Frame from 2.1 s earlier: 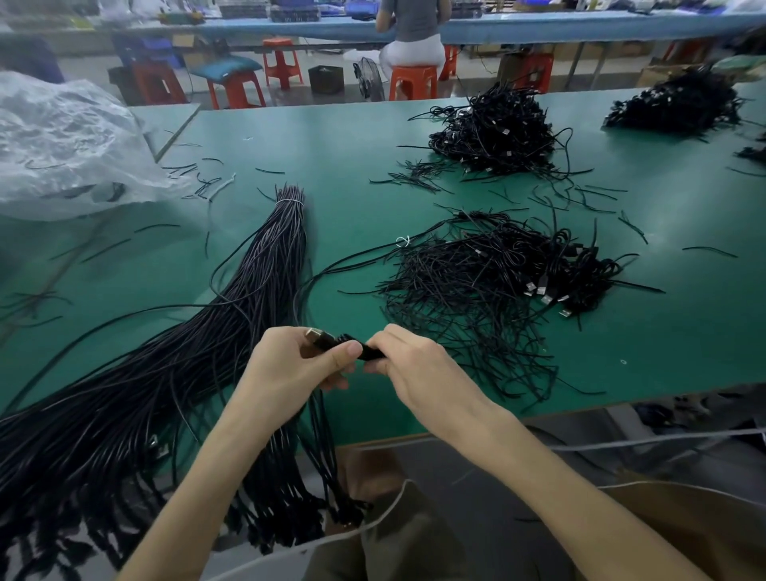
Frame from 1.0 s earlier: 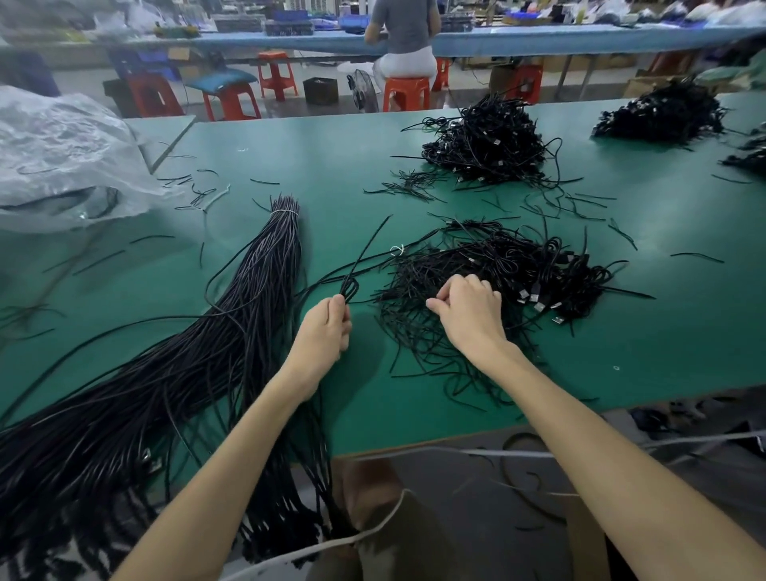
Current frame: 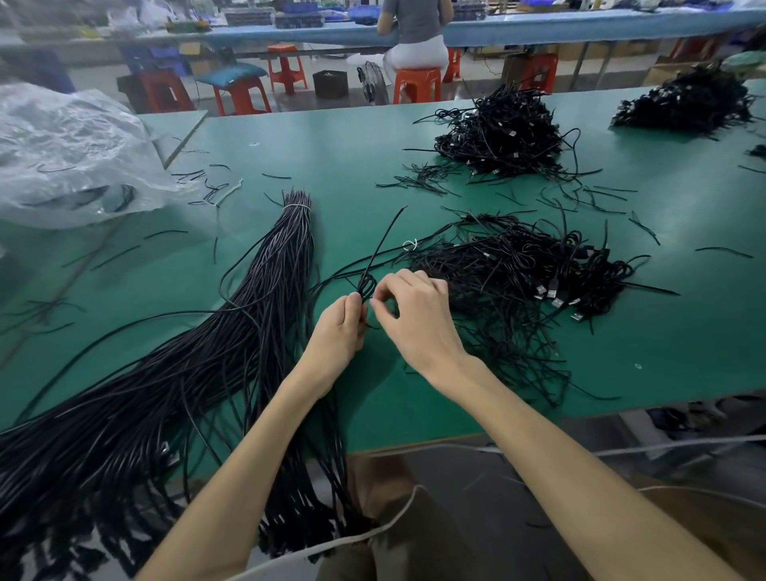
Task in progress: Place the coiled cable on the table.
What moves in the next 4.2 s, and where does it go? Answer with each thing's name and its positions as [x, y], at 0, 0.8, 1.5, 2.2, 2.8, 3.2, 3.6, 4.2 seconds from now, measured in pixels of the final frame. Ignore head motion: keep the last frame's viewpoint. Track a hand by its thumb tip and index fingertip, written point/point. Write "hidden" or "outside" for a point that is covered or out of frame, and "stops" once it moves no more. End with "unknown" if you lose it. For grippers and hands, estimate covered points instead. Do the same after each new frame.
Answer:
black USB cable: [364, 291] [372, 298] [369, 305] [354, 303] [361, 314] [368, 320] [381, 318] [382, 311]
black twist tie: [371, 301] [367, 322] [375, 322] [352, 312] [367, 306] hidden hidden hidden
left hand: [357, 296]/[358, 319] [361, 293]/[357, 322] [357, 298]/[352, 326] [346, 299]/[332, 319] [347, 310]/[361, 259] [360, 316]/[377, 288] [375, 315]/[370, 316] [388, 315]/[373, 337]
right hand: [373, 296]/[376, 302] [363, 315]/[384, 295] [363, 330]/[371, 321] [357, 311]/[365, 321] [382, 302]/[392, 314] [389, 318]/[395, 328] [377, 328]/[375, 331] [378, 335]/[385, 349]

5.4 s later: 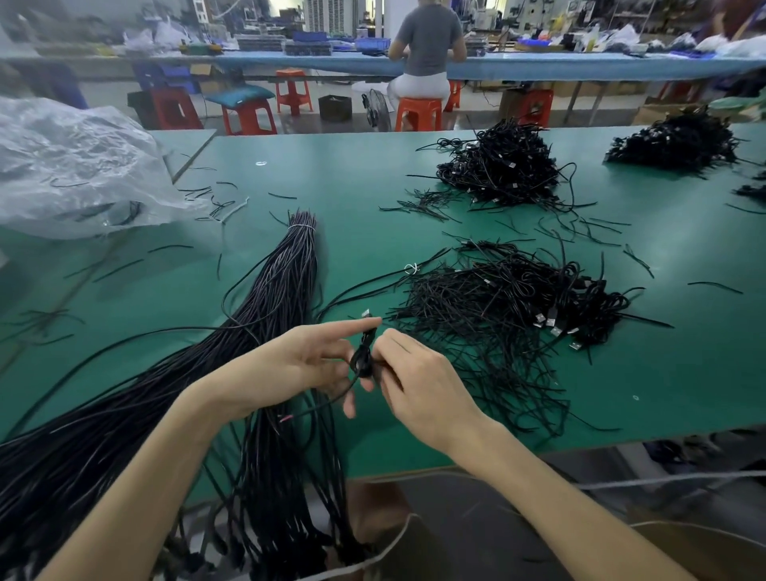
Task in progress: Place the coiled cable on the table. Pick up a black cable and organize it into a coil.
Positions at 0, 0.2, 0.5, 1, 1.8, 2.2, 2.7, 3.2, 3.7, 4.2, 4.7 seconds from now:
black USB cable: [364, 356] [367, 347] [372, 333] [375, 345] [388, 332] [385, 332] [413, 318] [591, 309] hidden hidden hidden
black USB cable: [322, 313] [322, 313] [322, 313] [322, 313] hidden hidden hidden [321, 325] [372, 360] [366, 314] [369, 282]
left hand: [347, 366]/[380, 322] [369, 355]/[372, 358] [376, 347]/[382, 356] [373, 342]/[354, 369] [380, 351]/[404, 316] [401, 340]/[395, 340] [402, 309]/[395, 335] [324, 353]/[303, 347] [392, 327]/[384, 320] [363, 320]/[364, 316] [395, 354]/[406, 382]
right hand: [379, 360]/[380, 369] [372, 361]/[379, 369] [373, 357]/[383, 367] [388, 374]/[382, 374] [411, 344]/[418, 353] [411, 342]/[420, 352] [432, 321]/[438, 333] [550, 261]/[541, 278] [386, 356]/[371, 295] [397, 300]/[366, 317] [438, 245]/[376, 263]

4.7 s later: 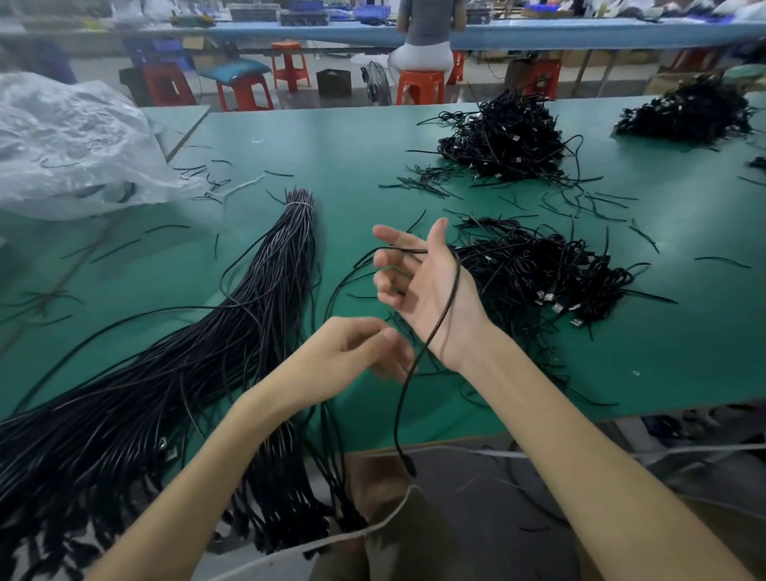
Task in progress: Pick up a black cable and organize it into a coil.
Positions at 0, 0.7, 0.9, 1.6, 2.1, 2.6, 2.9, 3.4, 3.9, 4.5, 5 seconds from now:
black USB cable: [365, 258] [393, 333] [383, 360] [402, 377] [426, 408] [474, 281] [456, 280] [428, 326] [421, 372] [351, 317] [358, 354]
left hand: [393, 331]/[404, 358] [297, 266]/[344, 252] [320, 285]/[354, 264] [304, 267]/[329, 248] [285, 258]/[339, 339] [340, 285]/[328, 344] [356, 329]/[339, 333] [250, 259]/[305, 286] [403, 350]/[384, 436] [311, 273]/[374, 273] [287, 262]/[325, 290]
right hand: [436, 219]/[373, 238] [413, 293]/[396, 328] [398, 305]/[401, 351] [429, 308]/[426, 362] [443, 327]/[449, 396] [482, 295]/[456, 308] [502, 290]/[463, 311] [468, 323]/[492, 373] [447, 306]/[465, 355] [399, 296]/[406, 359] [383, 349]/[395, 399]

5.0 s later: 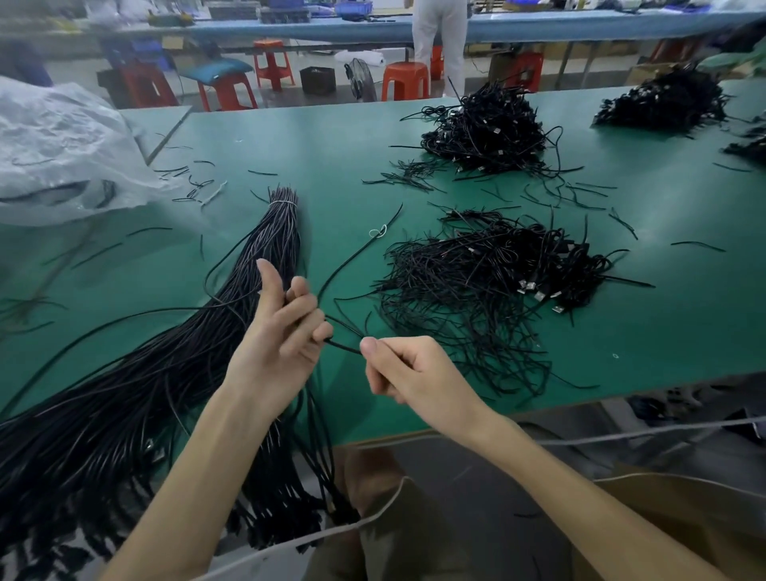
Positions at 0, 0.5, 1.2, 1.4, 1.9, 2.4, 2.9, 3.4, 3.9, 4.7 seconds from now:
black USB cable: [340, 346] [347, 355] [342, 321] [316, 317] [332, 334] [339, 323] [328, 312] [322, 316] [333, 322] [324, 330]
left hand: [268, 259]/[305, 285] [336, 294]/[378, 297] [357, 336]/[374, 352] [314, 286]/[351, 278] [312, 275]/[299, 307] [341, 293]/[377, 291] [304, 276]/[344, 260] [294, 281]/[330, 270] [296, 283]/[316, 300] [342, 319]/[360, 350]
right hand: [366, 341]/[379, 389] [353, 361]/[341, 384] [337, 244]/[336, 294] [330, 229]/[320, 259] [375, 277]/[370, 271] [366, 265]/[359, 257] [334, 297]/[358, 269] [337, 321]/[368, 279] [332, 341]/[335, 312] [341, 363]/[327, 327]

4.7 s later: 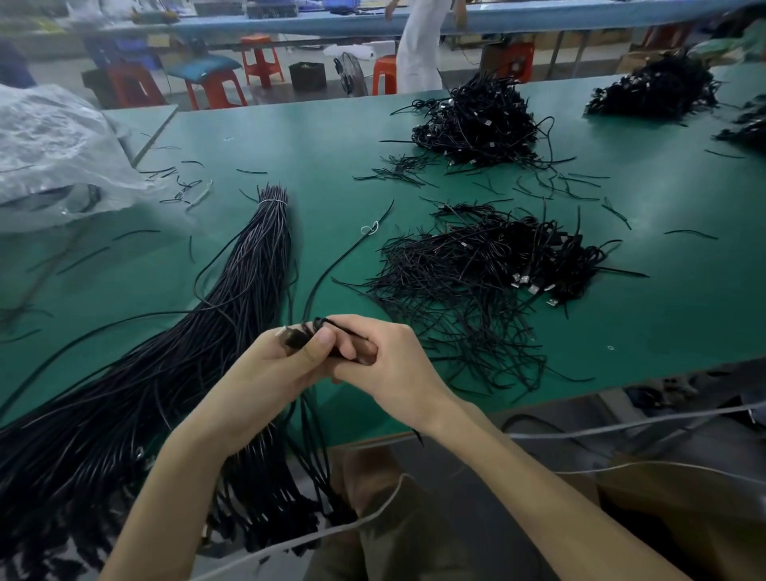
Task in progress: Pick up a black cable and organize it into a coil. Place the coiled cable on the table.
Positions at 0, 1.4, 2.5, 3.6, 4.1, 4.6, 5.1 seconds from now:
black USB cable: [314, 332] [334, 343] [354, 315] [330, 290] [358, 307] [358, 297] [351, 305]
black twist tie: hidden hidden hidden [438, 254] [354, 300] [353, 304] [346, 317]
left hand: [331, 320]/[350, 352] [348, 351]/[332, 354] [342, 317]/[325, 338] [323, 290]/[321, 322] [351, 300]/[357, 332] [348, 294]/[354, 333] [340, 300]/[340, 333]
right hand: [333, 364]/[317, 328] [355, 359]/[346, 336] [361, 324]/[360, 292] [446, 254]/[435, 247] [375, 303]/[361, 293] [369, 312]/[357, 288] [368, 316]/[376, 303]

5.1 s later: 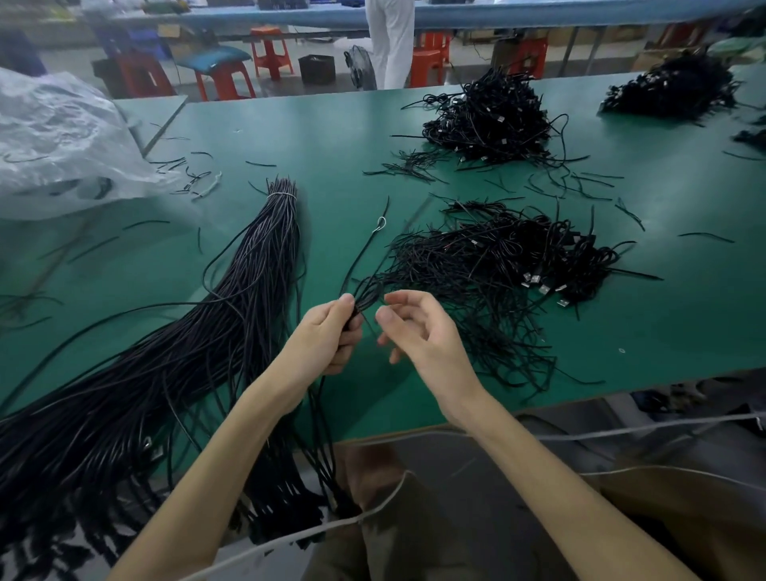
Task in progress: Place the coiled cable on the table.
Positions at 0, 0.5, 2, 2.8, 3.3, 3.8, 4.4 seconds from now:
black USB cable: [361, 300] [364, 320] [361, 323] [363, 291] [371, 269] [379, 275] [381, 302]
black twist tie: [356, 311] [362, 328] [361, 331] hidden hidden hidden hidden
left hand: [350, 295]/[349, 327] [359, 306]/[353, 345] [350, 316]/[340, 348] [362, 306]/[375, 271] [378, 264]/[388, 268] [377, 256]/[354, 295] [364, 304]/[386, 283]
right hand: [379, 311]/[387, 298] [360, 340]/[364, 330] [363, 331]/[365, 355] [375, 307]/[388, 322] [377, 298]/[373, 303] [380, 291]/[387, 310] [385, 310]/[380, 308]

